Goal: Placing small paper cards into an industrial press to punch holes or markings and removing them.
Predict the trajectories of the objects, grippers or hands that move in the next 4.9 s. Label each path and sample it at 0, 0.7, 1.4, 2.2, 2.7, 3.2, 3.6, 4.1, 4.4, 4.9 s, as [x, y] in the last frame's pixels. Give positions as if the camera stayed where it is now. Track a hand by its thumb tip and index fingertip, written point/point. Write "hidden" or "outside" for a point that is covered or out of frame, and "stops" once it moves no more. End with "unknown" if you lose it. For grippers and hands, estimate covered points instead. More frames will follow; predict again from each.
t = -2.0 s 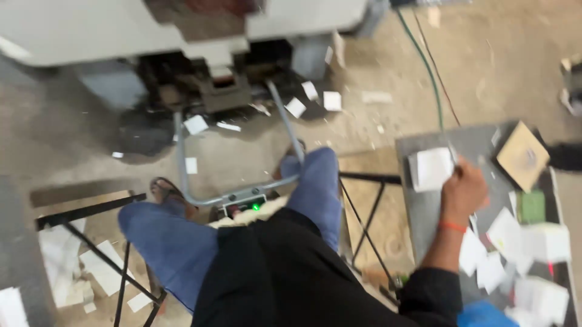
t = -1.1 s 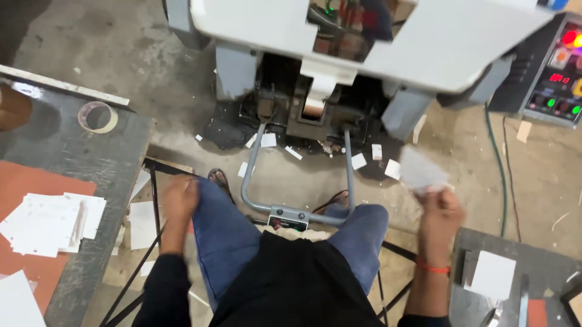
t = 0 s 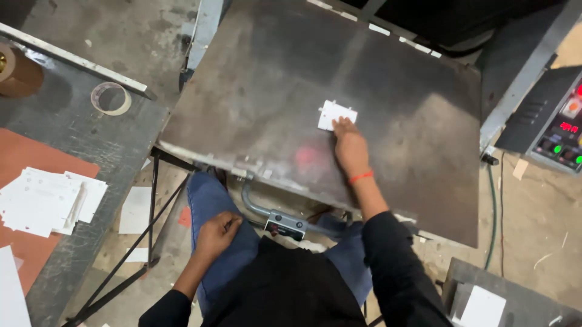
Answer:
white paper card: [336, 116] hidden hidden [330, 144] [107, 180] hidden hidden hidden [57, 218] [57, 218]
white paper card: [483, 308] [483, 308] [508, 319] [354, 140] [356, 92] hidden hidden hidden [384, 60] [314, 207]
white paper card: hidden hidden hidden [500, 307] [500, 307] [500, 307] [507, 305] [505, 298] [519, 271] [335, 137]
left hand: [239, 221]/[238, 218] [277, 208]/[276, 207] [283, 209]/[282, 207] [344, 184]/[339, 141] [108, 209]/[98, 187] [112, 209]/[104, 201] [273, 207]/[270, 196] [283, 207]/[286, 198] [363, 196]/[364, 189] [308, 227]/[311, 194]
right hand: [340, 132]/[334, 121] [417, 211]/[416, 198] [496, 324]/outside [359, 164]/[357, 147] [354, 101]/[354, 97] [448, 202]/[448, 192] [486, 308]/[506, 322] [502, 306]/[507, 309] [517, 293]/[515, 281] [338, 155]/[333, 140]

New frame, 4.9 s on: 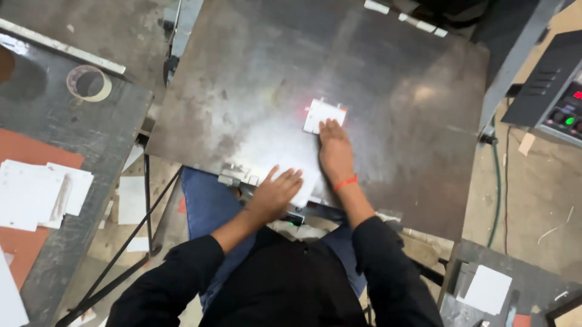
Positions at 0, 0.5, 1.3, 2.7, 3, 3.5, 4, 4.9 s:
white paper card: [299, 186] [34, 190] hidden [17, 212] hidden hidden hidden hidden
white paper card: [325, 117] [373, 30] hidden [246, 189] [16, 202] hidden hidden [17, 220]
white paper card: [487, 289] [487, 289] [491, 290] [335, 114] [373, 46] hidden hidden [352, 116]
white paper card: hidden hidden hidden [500, 301] [500, 301] [500, 301] [501, 297] [386, 132]
left hand: [295, 208]/[299, 175] [62, 206]/[40, 198] [261, 202]/[261, 193] [237, 197]/[248, 183] [51, 205]/[36, 198] [167, 167]/[171, 162] [268, 205]/[266, 202] [357, 149]/[350, 113]
right hand: [328, 136]/[323, 120] [372, 35]/[382, 20] [482, 296]/[484, 296] [339, 132]/[330, 117] [359, 57]/[369, 50] [484, 256]/[494, 253] [493, 305]/[495, 313] [387, 168]/[389, 143]

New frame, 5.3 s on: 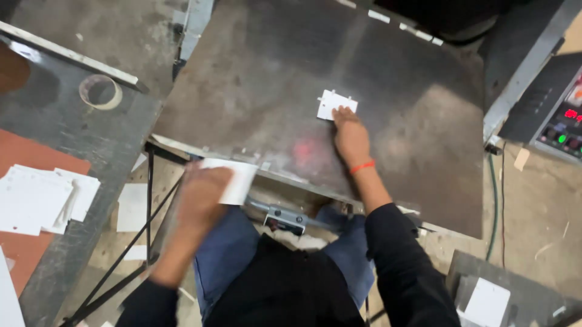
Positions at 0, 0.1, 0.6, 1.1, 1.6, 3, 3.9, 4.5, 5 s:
white paper card: [229, 180] [167, 172] [54, 196] [54, 196] [54, 196] hidden hidden hidden hidden
white paper card: [336, 106] [345, 96] hidden hidden hidden [60, 184] [47, 201] [37, 213] [37, 213]
white paper card: [486, 302] [486, 302] [486, 302] [491, 300] hidden hidden hidden [345, 100] [278, 201]
white paper card: hidden hidden hidden hidden [500, 315] [500, 315] [507, 308] [450, 192] [332, 124]
left hand: [223, 188]/[229, 172] [162, 184]/[164, 167] [119, 184]/[104, 179] [242, 196]/[235, 183] [293, 171]/[291, 168] [72, 215]/[68, 212] [273, 205]/[273, 200] [369, 133]/[365, 123] [263, 205]/[274, 192]
right hand: [341, 123]/[336, 110] [344, 110]/[344, 99] [474, 215]/[481, 210] [479, 297]/[485, 302] unknown

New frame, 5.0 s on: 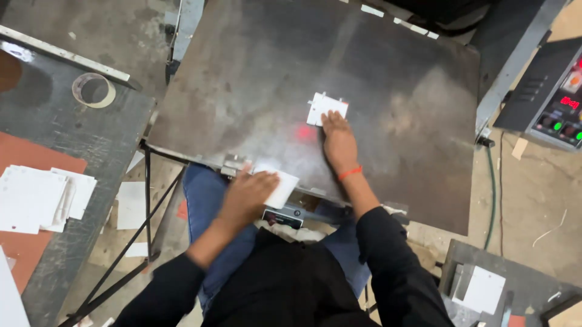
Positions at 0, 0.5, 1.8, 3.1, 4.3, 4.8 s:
white paper card: [276, 185] [73, 183] [31, 211] hidden hidden hidden
white paper card: [327, 110] hidden hidden [53, 193] [33, 211] [33, 211]
white paper card: [484, 290] [484, 290] hidden hidden hidden [334, 138]
white paper card: hidden hidden [500, 299] [500, 299] [527, 301] [354, 137]
left hand: [260, 192]/[270, 179] [82, 198]/[58, 196] [310, 188]/[311, 183] [71, 203]/[34, 203] [297, 217]/[300, 214] [342, 175]/[338, 135]

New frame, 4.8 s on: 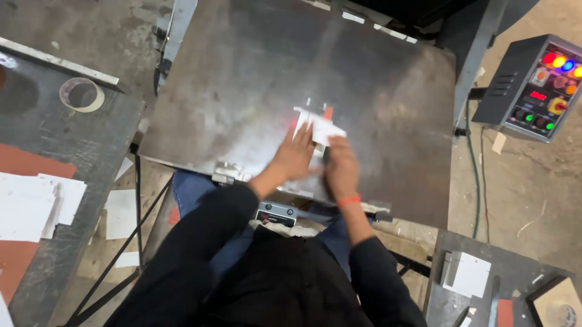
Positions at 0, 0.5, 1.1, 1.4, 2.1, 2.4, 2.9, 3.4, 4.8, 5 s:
white paper card: [307, 129] [81, 173] hidden hidden [12, 224] [12, 224] [12, 224] hidden hidden hidden
white paper card: [328, 130] [328, 80] hidden hidden hidden [325, 100] [234, 178] [15, 216] [13, 230] [13, 230]
white paper card: [471, 274] [471, 274] [471, 274] [478, 270] [527, 248] [382, 135] [313, 106] hidden [340, 65] [320, 112]
white paper card: hidden hidden hidden hidden [475, 282] [475, 282] [475, 282] [475, 282] [478, 209] [363, 141]
left hand: [321, 168]/[315, 130] [96, 193]/[89, 181] [111, 198]/[109, 188] [243, 194]/[240, 184] [300, 184]/[302, 178] [345, 136]/[340, 107] [225, 190]/[229, 177] [49, 226]/[13, 225] [354, 144]/[354, 138] [336, 147]/[326, 110]
right hand: [338, 155]/[333, 138] [327, 92]/[329, 89] [446, 210]/[451, 201] [463, 271]/[479, 285] [512, 281]/[511, 264] [389, 171]/[387, 148] [319, 121]/[311, 110] [382, 53]/[387, 43] [478, 235]/[480, 221] [367, 169]/[366, 149]

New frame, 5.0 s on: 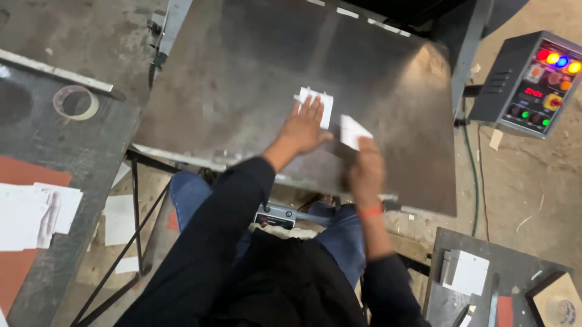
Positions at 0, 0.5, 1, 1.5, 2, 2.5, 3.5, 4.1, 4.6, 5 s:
white paper card: [315, 106] [213, 165] [31, 197] [37, 202] [44, 208] [44, 208] hidden hidden hidden hidden
white paper card: [355, 133] [318, 92] hidden hidden hidden [321, 102] [27, 213] [29, 218] [30, 223] [30, 223]
white paper card: [470, 272] [470, 272] [470, 272] [481, 270] [484, 274] [377, 141] hidden hidden hidden [333, 89]
white paper card: hidden hidden hidden hidden hidden [486, 283] [486, 283] [487, 277] [486, 276] [415, 159]
left hand: [331, 141]/[322, 105] [209, 179]/[212, 163] [66, 211]/[35, 207] [228, 187]/[226, 178] [262, 191]/[264, 185] [339, 136]/[334, 111] [62, 225]/[27, 222] [249, 204]/[247, 194] [270, 199]/[271, 195] [353, 125]/[352, 108]
right hand: [361, 163]/[360, 143] [322, 110]/[318, 99] unknown

